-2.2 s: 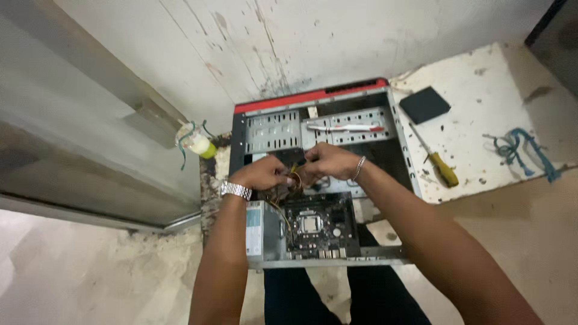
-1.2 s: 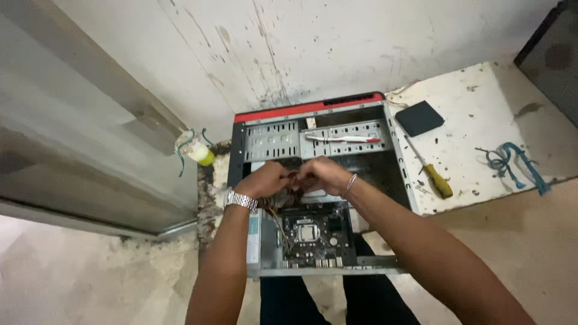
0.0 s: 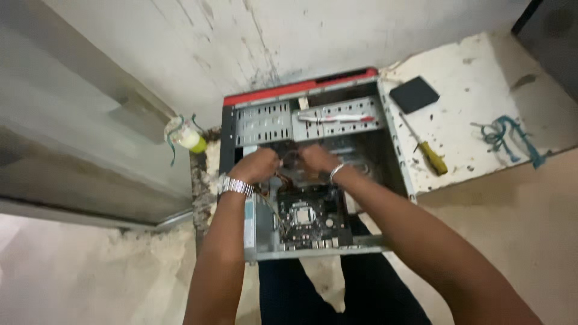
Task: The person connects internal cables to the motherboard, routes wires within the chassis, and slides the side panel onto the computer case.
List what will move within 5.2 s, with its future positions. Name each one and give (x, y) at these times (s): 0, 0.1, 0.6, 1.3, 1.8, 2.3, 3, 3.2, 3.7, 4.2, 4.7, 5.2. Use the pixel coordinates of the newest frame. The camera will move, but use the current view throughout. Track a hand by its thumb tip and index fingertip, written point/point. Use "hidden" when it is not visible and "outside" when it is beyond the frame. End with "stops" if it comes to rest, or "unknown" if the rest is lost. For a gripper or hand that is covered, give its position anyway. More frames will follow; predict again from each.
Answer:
left hand: (277, 164)/(272, 175) (278, 165)/(279, 158) (275, 169)/(268, 176) (285, 169)/(279, 169) (277, 167)/(270, 175) (276, 166)/(272, 175) (276, 168)/(271, 176) (277, 169)/(269, 176) (276, 169)/(272, 179) (275, 170)/(264, 177) (288, 184)/(274, 149) (274, 175)/(281, 161)
right hand: (302, 164)/(306, 165) (300, 175)/(303, 170) (291, 169)/(290, 168) (294, 181)/(289, 188) (277, 198)/(279, 184) (291, 187)/(296, 174) (284, 165)/(290, 170) (285, 162)/(289, 169) (277, 156)/(281, 164) (285, 176)/(289, 168) (295, 163)/(298, 172) (287, 169)/(282, 169)

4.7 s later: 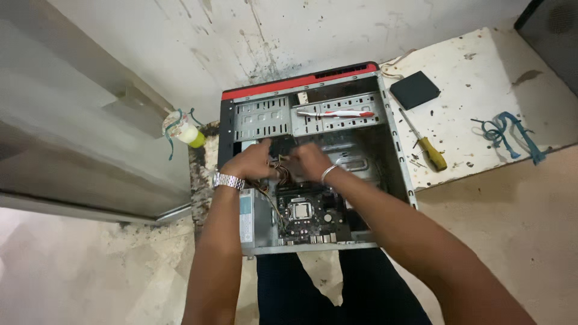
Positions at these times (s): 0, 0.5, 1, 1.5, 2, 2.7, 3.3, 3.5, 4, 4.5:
left hand: (285, 182)/(272, 146) (272, 173)/(279, 158) (275, 179)/(279, 169) (283, 185)/(280, 179) (281, 180)/(276, 177) (280, 169)/(282, 168) (294, 161)/(276, 169) (279, 153)/(274, 162) (274, 155)/(273, 147) (272, 157)/(268, 158)
right hand: (293, 161)/(296, 169) (285, 167)/(280, 167) (293, 169)/(300, 167) (294, 163)/(303, 163) (269, 193)/(284, 194) (280, 178)/(286, 187) (288, 151)/(291, 155) (287, 139)/(288, 132) (299, 161)/(294, 160) (280, 170)/(279, 168)

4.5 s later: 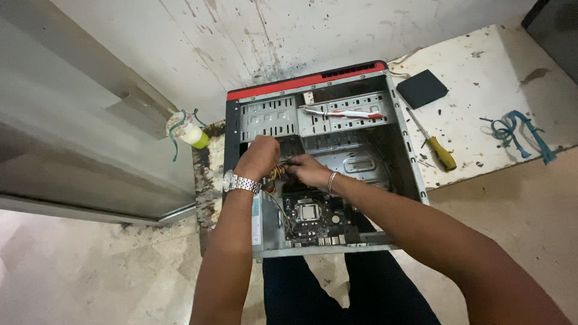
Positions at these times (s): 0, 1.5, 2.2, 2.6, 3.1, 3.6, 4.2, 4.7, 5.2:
multicolored power supply cable bundle: (278, 172) (279, 177) (277, 179) (278, 172) (284, 175) (278, 179) (285, 185) (281, 179) (279, 176)
left hand: (278, 157)/(274, 158) (284, 169)/(278, 172) (284, 168)/(282, 167) (279, 163)/(280, 161) (294, 166)/(275, 172) (285, 161)/(283, 154) (288, 166)/(283, 173) (288, 160)/(281, 168) (286, 162)/(287, 149)
right hand: (286, 171)/(285, 169) (287, 204)/(298, 206) (279, 199)/(284, 205) (301, 153)/(300, 165) (298, 147)/(298, 147) (288, 174)/(296, 175) (292, 214)/(301, 214) (282, 187)/(285, 194) (288, 169)/(286, 172)

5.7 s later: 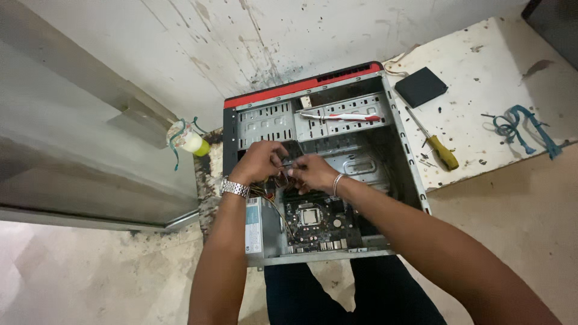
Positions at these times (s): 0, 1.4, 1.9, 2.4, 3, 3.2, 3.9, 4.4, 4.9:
open computer case with red trim: (316, 165) (316, 165) (316, 165) (316, 165) (316, 165) (316, 165) (320, 179) (317, 185) (316, 186)
multicolored power supply cable bundle: (275, 181) (271, 176) (265, 175) (275, 179) (274, 172) (270, 171) (272, 177) (289, 174) (287, 170)
red and white toothbrush: (341, 116) (341, 116) (341, 116) (348, 122) (329, 99) (324, 138) (430, 271) (426, 275) (421, 273)
left hand: (280, 175)/(285, 156) (271, 147)/(265, 143) (268, 136)/(255, 133) (267, 159)/(272, 159) (268, 183)/(270, 171) (260, 187)/(265, 165) (263, 209)/(262, 195) (272, 188)/(273, 189) (274, 170)/(273, 156)
right hand: (289, 170)/(291, 174) (290, 169)/(288, 166) (277, 150)/(276, 151) (298, 129)/(297, 127) (329, 104)/(328, 97) (322, 154)/(318, 142) (393, 265)/(391, 250) (390, 260)/(387, 252) (405, 262)/(388, 251)

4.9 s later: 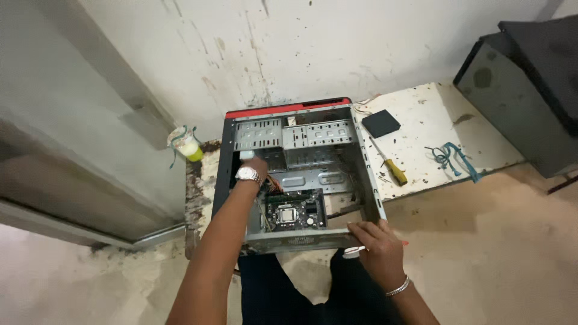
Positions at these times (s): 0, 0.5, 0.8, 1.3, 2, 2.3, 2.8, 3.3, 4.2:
open computer case with red trim: (296, 177) (308, 175) (305, 171) (297, 162) (284, 142) (284, 154) (286, 153) (289, 162) (287, 157)
multicolored power supply cable bundle: (269, 184) (257, 187) (265, 182) (255, 176) stops
red and white toothbrush: (375, 248) (378, 252) (412, 244) (429, 162) (410, 154) stops
bunch of blue SATA cables: (452, 161) (452, 161) (452, 161) (452, 161) (452, 161) (452, 161) (452, 161) (452, 161) (425, 125)
left hand: (259, 176)/(259, 165) (255, 185)/(251, 189) (273, 190)/(271, 183) (280, 238)/(272, 225) (233, 193)/(227, 177) (229, 190)/(213, 182) (239, 194)/(217, 188) (239, 197)/(227, 202) (344, 164)/(339, 167)
right hand: (362, 235)/(349, 223) (357, 238)/(356, 228) (414, 232)/(408, 226) (427, 155)/(424, 150) (374, 158)/(378, 144) (377, 196)/(374, 169) (377, 173)/(372, 145) (379, 160)/(371, 162) (428, 119)/(429, 109)

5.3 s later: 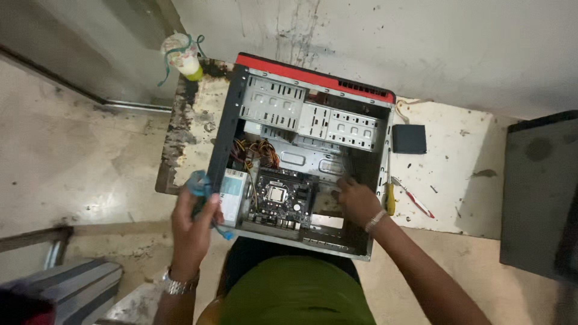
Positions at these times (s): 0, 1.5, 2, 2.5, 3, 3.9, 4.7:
bunch of blue SATA cables: (204, 197) (311, 193) (255, 155) (214, 152) stops
thin front-panel connector wires: (340, 186) (322, 185) (336, 176) (329, 176) (321, 173) stops
left hand: (216, 197)/(213, 186) (314, 211)/(317, 209) (273, 167)/(275, 164) (227, 151)/(232, 147) stops
right hand: (339, 201)/(339, 197) (320, 207)/(315, 202) (334, 211)/(332, 211) (320, 215)/(324, 219) (308, 199)/(309, 209) (320, 209)/(320, 209) (313, 212)/(316, 211)

